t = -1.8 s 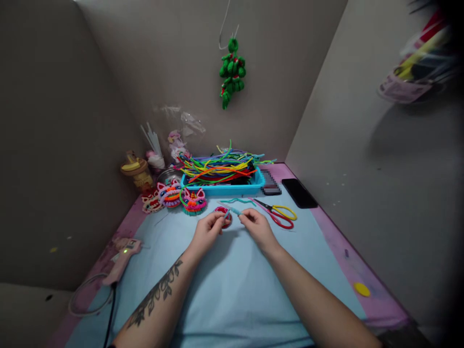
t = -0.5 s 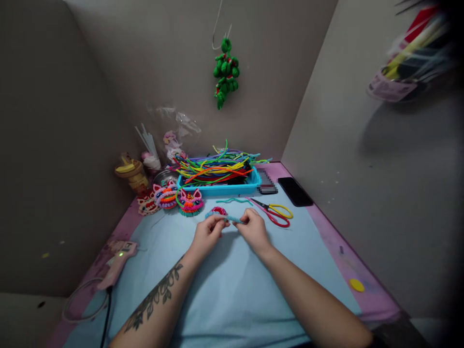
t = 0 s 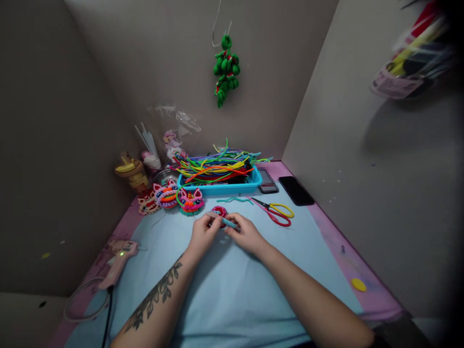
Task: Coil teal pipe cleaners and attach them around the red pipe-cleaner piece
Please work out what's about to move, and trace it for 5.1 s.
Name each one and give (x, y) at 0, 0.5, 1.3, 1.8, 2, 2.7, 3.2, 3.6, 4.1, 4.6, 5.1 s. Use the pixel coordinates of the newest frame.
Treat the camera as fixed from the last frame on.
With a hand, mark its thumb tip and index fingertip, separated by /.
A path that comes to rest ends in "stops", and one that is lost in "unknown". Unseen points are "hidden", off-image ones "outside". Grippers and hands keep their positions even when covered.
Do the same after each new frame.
left hand: (221, 218)/(222, 222) (222, 218)/(223, 218) (224, 219)/(221, 225) (223, 219)/(222, 224) (223, 219)/(223, 222) (225, 220)/(224, 222) (222, 215)/(222, 223) (218, 213)/(218, 216) (219, 216)/(217, 213) stops
right hand: (228, 228)/(227, 225) (236, 217)/(237, 228) (236, 216)/(237, 226) (236, 219)/(239, 223) (235, 220)/(238, 222) (234, 223)/(239, 224) (240, 221)/(238, 223) (234, 221)/(233, 216) (235, 221)/(232, 217) (234, 221)/(232, 222) (231, 223)/(230, 226)

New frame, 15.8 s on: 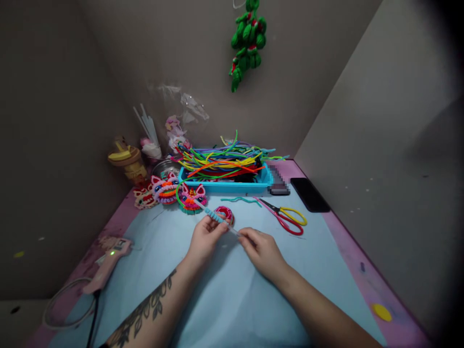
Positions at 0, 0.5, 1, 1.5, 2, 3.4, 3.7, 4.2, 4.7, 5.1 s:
light teal coiled pipe cleaner: (215, 217) (187, 204) (227, 221) (249, 228) (243, 231) (241, 229) (244, 232) (246, 235) (240, 219) (226, 215)
thin white stick: (232, 230) (242, 224) (259, 221) (275, 229) stops
left hand: (228, 222)/(225, 217) (201, 207)/(196, 205) (238, 233)/(235, 228) (242, 237)/(237, 228) (234, 232)/(235, 227) (231, 229)/(231, 224) (235, 233)/(234, 229) (236, 235)/(237, 231) (224, 228)/(219, 204) (225, 228)/(220, 206)
right hand: (242, 238)/(237, 238) (261, 229)/(257, 232) (258, 226)/(259, 233) (247, 232)/(250, 231) (249, 236)/(247, 225) (253, 231)/(251, 229) (247, 235)/(245, 226) (243, 237)/(240, 230) (239, 219)/(236, 218) (234, 217)/(228, 212)

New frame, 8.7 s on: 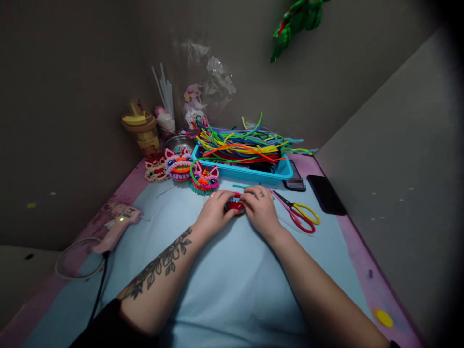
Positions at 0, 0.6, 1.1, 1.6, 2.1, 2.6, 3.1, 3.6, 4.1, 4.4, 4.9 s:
light teal coiled pipe cleaner: (235, 199) (235, 199) (235, 200) (235, 200) (236, 199) (235, 199) (235, 199) (235, 199) (240, 198) (236, 196) (242, 184)
round red pipe-cleaner piece: (235, 204) (234, 204) (234, 204) (234, 204) (235, 203) (235, 203) (235, 203) (234, 203) (235, 201) (233, 200) (233, 191)
left hand: (238, 211)/(238, 197) (237, 210)/(238, 197) (237, 210)/(238, 198) (237, 210)/(238, 198) (237, 209)/(238, 198) (237, 210)/(237, 198) (237, 209)/(238, 197) (237, 208)/(237, 197) (235, 210)/(235, 192) (235, 213)/(228, 183) (231, 195)/(219, 177)
right hand: (242, 200)/(239, 200) (241, 201)/(239, 202) (243, 200)/(238, 203) (243, 201)/(240, 204) (243, 199)/(241, 201) (243, 200)/(240, 203) (244, 201)/(237, 200) (244, 202)/(238, 201) (254, 199)/(250, 198) (249, 199)/(244, 198) (251, 200)/(251, 192)

